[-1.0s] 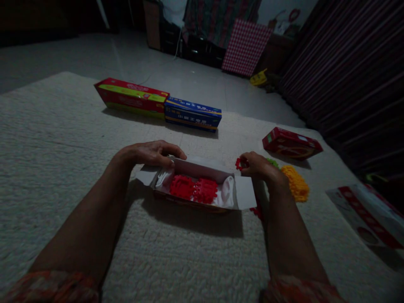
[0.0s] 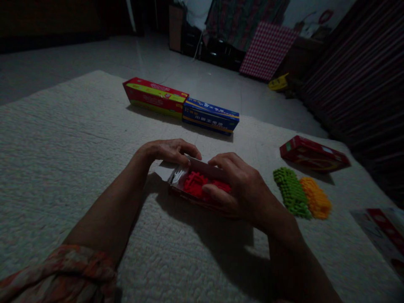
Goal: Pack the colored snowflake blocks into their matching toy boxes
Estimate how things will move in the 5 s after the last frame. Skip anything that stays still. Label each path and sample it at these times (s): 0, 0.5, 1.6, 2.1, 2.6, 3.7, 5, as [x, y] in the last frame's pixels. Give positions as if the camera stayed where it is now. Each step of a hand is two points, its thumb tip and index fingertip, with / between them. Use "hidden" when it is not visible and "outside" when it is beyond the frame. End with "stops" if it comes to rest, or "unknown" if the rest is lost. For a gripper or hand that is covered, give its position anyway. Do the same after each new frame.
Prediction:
red snowflake block: hidden [274, 211] [263, 203] hidden hidden hidden hidden
red snowflake block: hidden [277, 225] hidden hidden [265, 203] [213, 189] hidden
right hand: [206, 184]/[204, 170] [280, 188]/[275, 183] [260, 207]/[260, 195] [236, 196]/[234, 182] [267, 206]/[263, 195] [218, 195]/[213, 187] [241, 189]/[237, 180]

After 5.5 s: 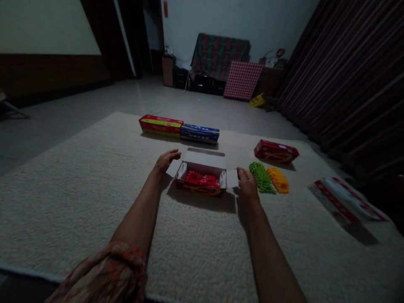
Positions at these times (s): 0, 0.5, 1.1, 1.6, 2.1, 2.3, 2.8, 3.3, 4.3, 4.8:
left hand: [180, 154]/[179, 151] [186, 160]/[186, 156] [191, 167]/[190, 155] [189, 167]/[188, 163] [183, 166]/[189, 159] [184, 166]/[191, 159] [189, 165]/[192, 162] [190, 168]/[192, 161] [190, 171]/[192, 163] [190, 172]/[193, 162]
right hand: [239, 168]/[235, 169] [230, 170]/[226, 167] [225, 177]/[227, 164] [240, 174]/[229, 168] [224, 180]/[222, 177] [223, 180]/[221, 178] [220, 182]/[220, 177] [222, 180]/[222, 176] [222, 183]/[218, 176] [223, 184]/[218, 177]

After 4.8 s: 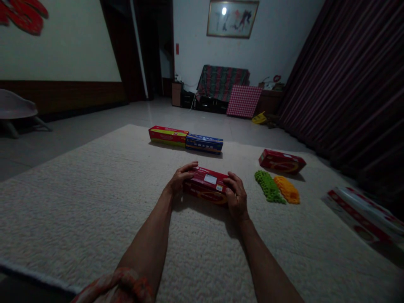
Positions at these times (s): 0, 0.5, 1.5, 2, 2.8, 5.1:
red cardboard box with gold swirl: [206, 186] [205, 185] [206, 184] [207, 183] hidden [239, 149]
red cardboard box with gold swirl: [282, 162] [282, 162] [282, 162] [282, 162] [282, 162] [282, 153]
left hand: [195, 175]/[198, 166] [195, 176]/[198, 166] [195, 176]/[199, 164] [193, 167]/[196, 162] [200, 163]/[202, 160] [200, 163]/[200, 162]
right hand: [228, 188]/[223, 182] [215, 190]/[210, 188] [218, 192]/[217, 176] [202, 190]/[202, 171] unknown

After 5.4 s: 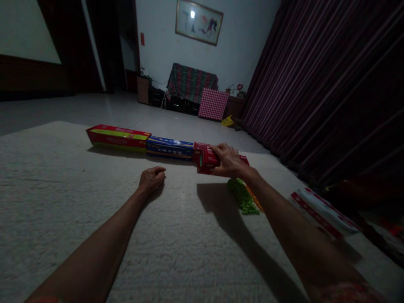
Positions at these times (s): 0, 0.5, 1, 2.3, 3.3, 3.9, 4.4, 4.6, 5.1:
red cardboard box with gold swirl: [221, 163] [188, 180] [197, 183] [203, 202] stops
left hand: [163, 173]/[166, 172] [168, 164]/[171, 164] [180, 177]/[180, 163] [185, 200]/[192, 182] [183, 202]/[192, 181] [184, 191]/[186, 167] [176, 192]/[183, 173] [177, 193]/[183, 174] [186, 194]/[183, 168]
right hand: [210, 169]/[207, 148] [194, 179]/[190, 158] [213, 182]/[216, 166] [222, 204]/[222, 175] [222, 205]/[219, 177] [219, 199]/[219, 179] [226, 202]/[223, 182] [227, 201]/[223, 181] [217, 198]/[217, 181]

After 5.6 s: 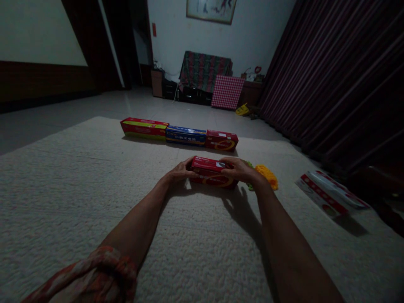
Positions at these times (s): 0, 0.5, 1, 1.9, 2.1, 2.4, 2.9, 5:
left hand: [198, 176]/[203, 158] [197, 177]/[204, 161] [197, 173]/[201, 156] [198, 163]/[199, 160] [198, 163]/[199, 160] [198, 164]/[198, 161] [197, 167]/[198, 160] unknown
right hand: [220, 171]/[217, 167] [213, 171]/[208, 168] [213, 166]/[207, 165] [226, 172]/[226, 159] [232, 176]/[230, 163] [230, 179]/[226, 167] [229, 176]/[223, 170] [239, 174]/[232, 165]

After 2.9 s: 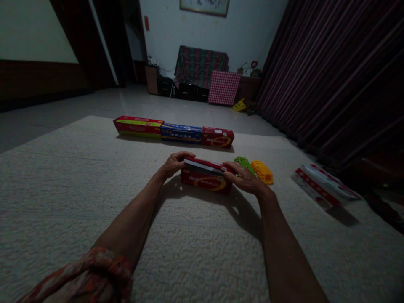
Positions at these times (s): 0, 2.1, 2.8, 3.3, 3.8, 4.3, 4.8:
right hand: [224, 172]/[219, 166] [234, 169]/[228, 161] [235, 170]/[226, 167] [231, 173]/[224, 167] [232, 173]/[225, 168] [230, 172]/[223, 169] [250, 163]/[244, 161]

